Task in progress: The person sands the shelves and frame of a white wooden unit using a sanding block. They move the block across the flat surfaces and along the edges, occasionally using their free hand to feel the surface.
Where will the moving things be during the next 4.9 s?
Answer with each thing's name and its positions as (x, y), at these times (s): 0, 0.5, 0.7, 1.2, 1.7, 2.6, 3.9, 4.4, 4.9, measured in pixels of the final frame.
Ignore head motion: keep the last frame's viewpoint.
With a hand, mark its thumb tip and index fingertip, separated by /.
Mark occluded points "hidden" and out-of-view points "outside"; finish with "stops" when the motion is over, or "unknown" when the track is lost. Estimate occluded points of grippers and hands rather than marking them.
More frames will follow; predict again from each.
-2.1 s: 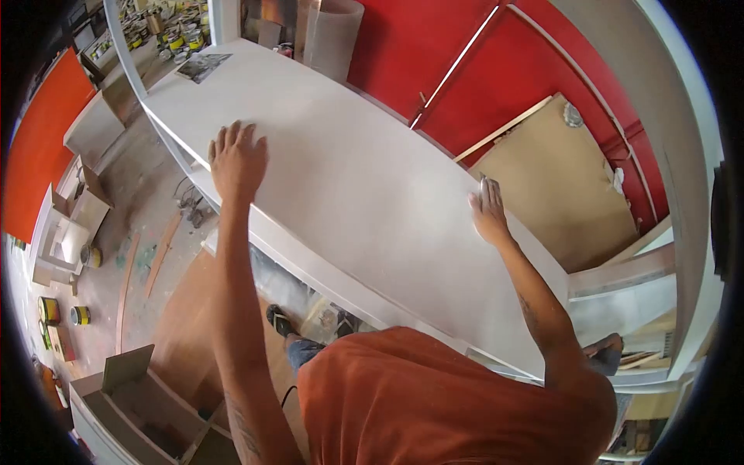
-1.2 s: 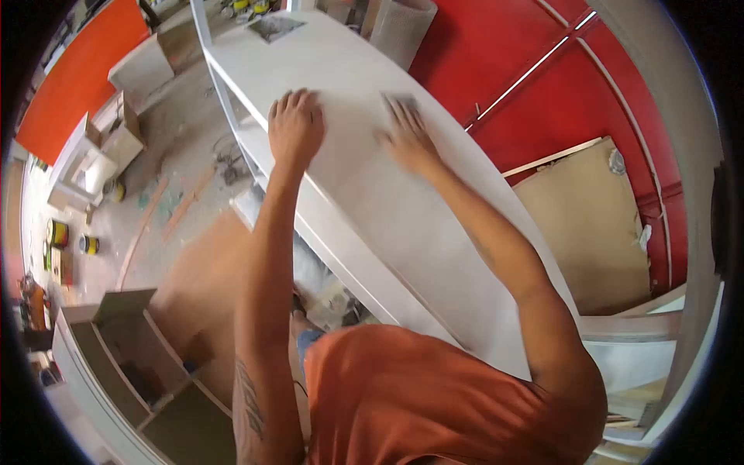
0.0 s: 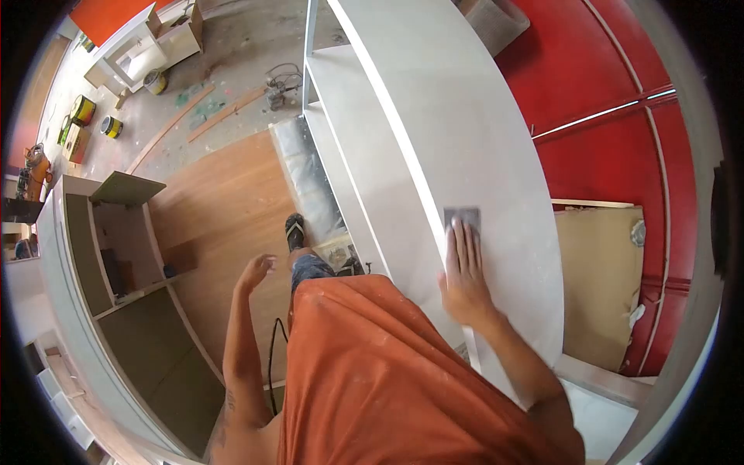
grey sanding block: (463, 226) (437, 159) (478, 257) (412, 116) (416, 94) (400, 87) (381, 61) (378, 68) (385, 71)
left hand: (271, 262)/(273, 255) (258, 213)/(262, 204) (243, 271)/(246, 260) (266, 181)/(274, 172) (255, 183)/(262, 174) (269, 158)/(283, 149) (247, 202)/(255, 187) (259, 220)/(266, 205) (268, 210)/(276, 195)
right hand: (446, 272)/(453, 230) (419, 199)/(431, 159) (448, 285)/(466, 247) (400, 148)/(409, 108) (399, 121)/(412, 86) (363, 130)/(395, 85) (373, 102)/(374, 66) (371, 106)/(369, 73) unknown

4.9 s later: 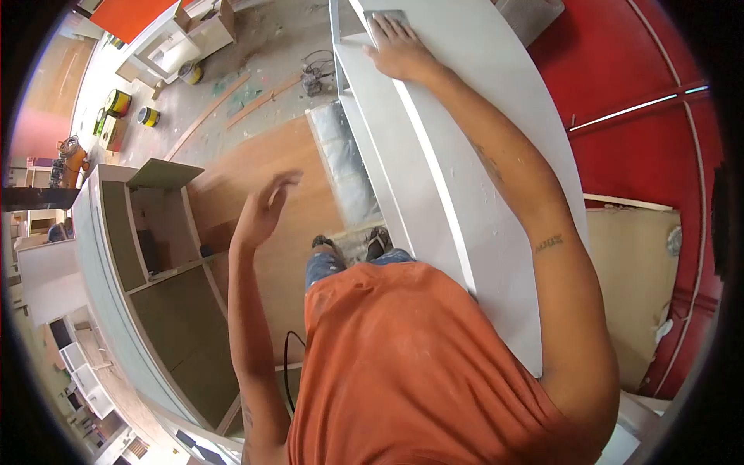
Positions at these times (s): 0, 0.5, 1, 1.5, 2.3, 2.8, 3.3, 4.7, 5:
grey sanding block: (397, 56) (405, 59) (479, 202) (415, 57) (440, 82) (443, 51) (526, 276) (521, 240) (526, 294)
left hand: (284, 196)/(292, 181) (261, 247)/(262, 238) (265, 231)/(270, 221) (421, 228)/(433, 221) (438, 270)/(470, 262) (366, 232)/(390, 229) (228, 290)/(231, 290) (440, 178)/(463, 170) (450, 77)/(449, 46)

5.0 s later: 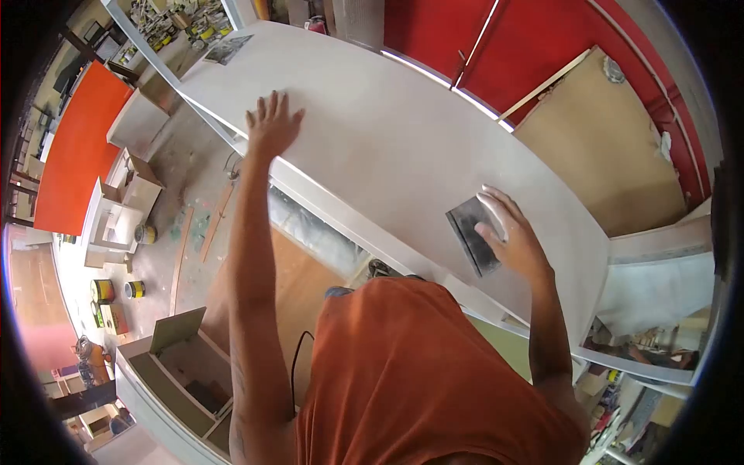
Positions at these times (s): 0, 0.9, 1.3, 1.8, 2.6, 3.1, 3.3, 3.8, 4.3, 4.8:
grey sanding block: (478, 232) (545, 185) (511, 178) (380, 162) (326, 107) (426, 163) (339, 104) (445, 170) (299, 77) (328, 77)
left hand: (307, 118)/(292, 96) (430, 196)/(431, 163) (286, 130)/(281, 108) (279, 277)/(276, 258) (270, 333)/(270, 333) (260, 309)/(257, 305) (252, 310)/(255, 306) (255, 291)/(255, 286) (225, 218)/(228, 208) (226, 275)/(226, 271)
right hand: (484, 227)/(483, 194) (569, 192)/(558, 181) (507, 202)/(507, 167) (369, 185)/(370, 140) (313, 124)/(324, 87) (409, 187)/(416, 144) (325, 125)/(335, 87) (425, 188)/(435, 145) (291, 94)/(303, 65) (319, 97)/(329, 68)

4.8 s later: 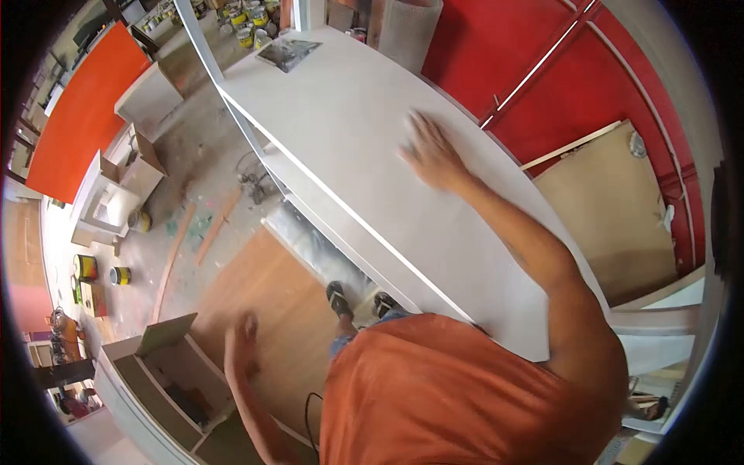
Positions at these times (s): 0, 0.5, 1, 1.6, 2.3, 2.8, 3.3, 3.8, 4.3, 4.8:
grey sanding block: (418, 131) (513, 226) (432, 154) (351, 107) (356, 128) (481, 227) (524, 317) (414, 216) (350, 165) (352, 167)
left hand: (259, 320)/(258, 313) (256, 307)/(258, 300) (375, 159)/(377, 139) (321, 153)/(327, 145) (330, 161)/(341, 145) (302, 147)/(308, 126) (316, 71)/(301, 54) (307, 71)/(295, 53) (297, 61)/(286, 38) (299, 52)/(295, 44)
right hand: (406, 152)/(419, 119) (491, 232)/(510, 199) (411, 173)/(424, 137) (333, 128)/(350, 95) (339, 156)/(354, 121) (447, 241)/(478, 215) (494, 321)/(523, 305) (375, 241)/(416, 206) (318, 185)/(352, 156) (324, 179)/(359, 156)

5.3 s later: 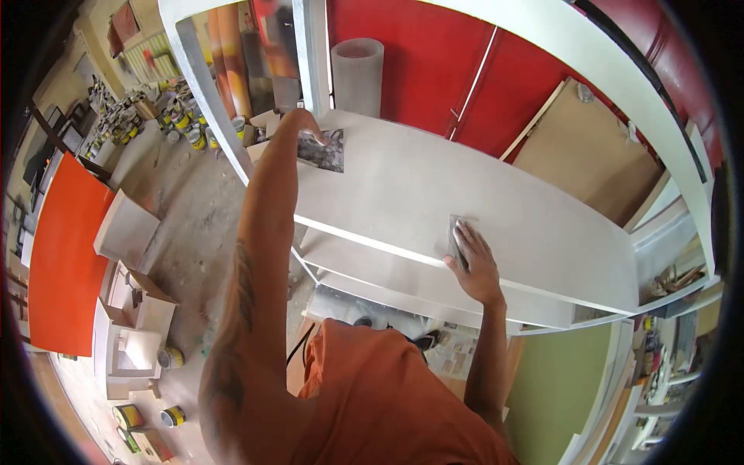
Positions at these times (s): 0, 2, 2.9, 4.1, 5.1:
grey sanding block: (463, 236) hidden (501, 245) stops
dark worn sandpaper sheet: (322, 150) hidden (352, 218) (455, 211) hidden

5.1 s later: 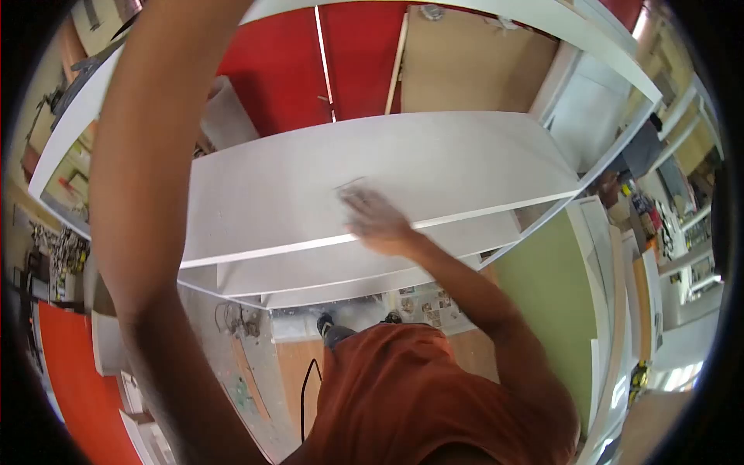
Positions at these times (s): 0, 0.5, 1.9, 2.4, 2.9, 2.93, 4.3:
grey sanding block: (310, 208) (311, 210) (243, 198) (223, 171) (262, 148) (238, 153) (272, 146)

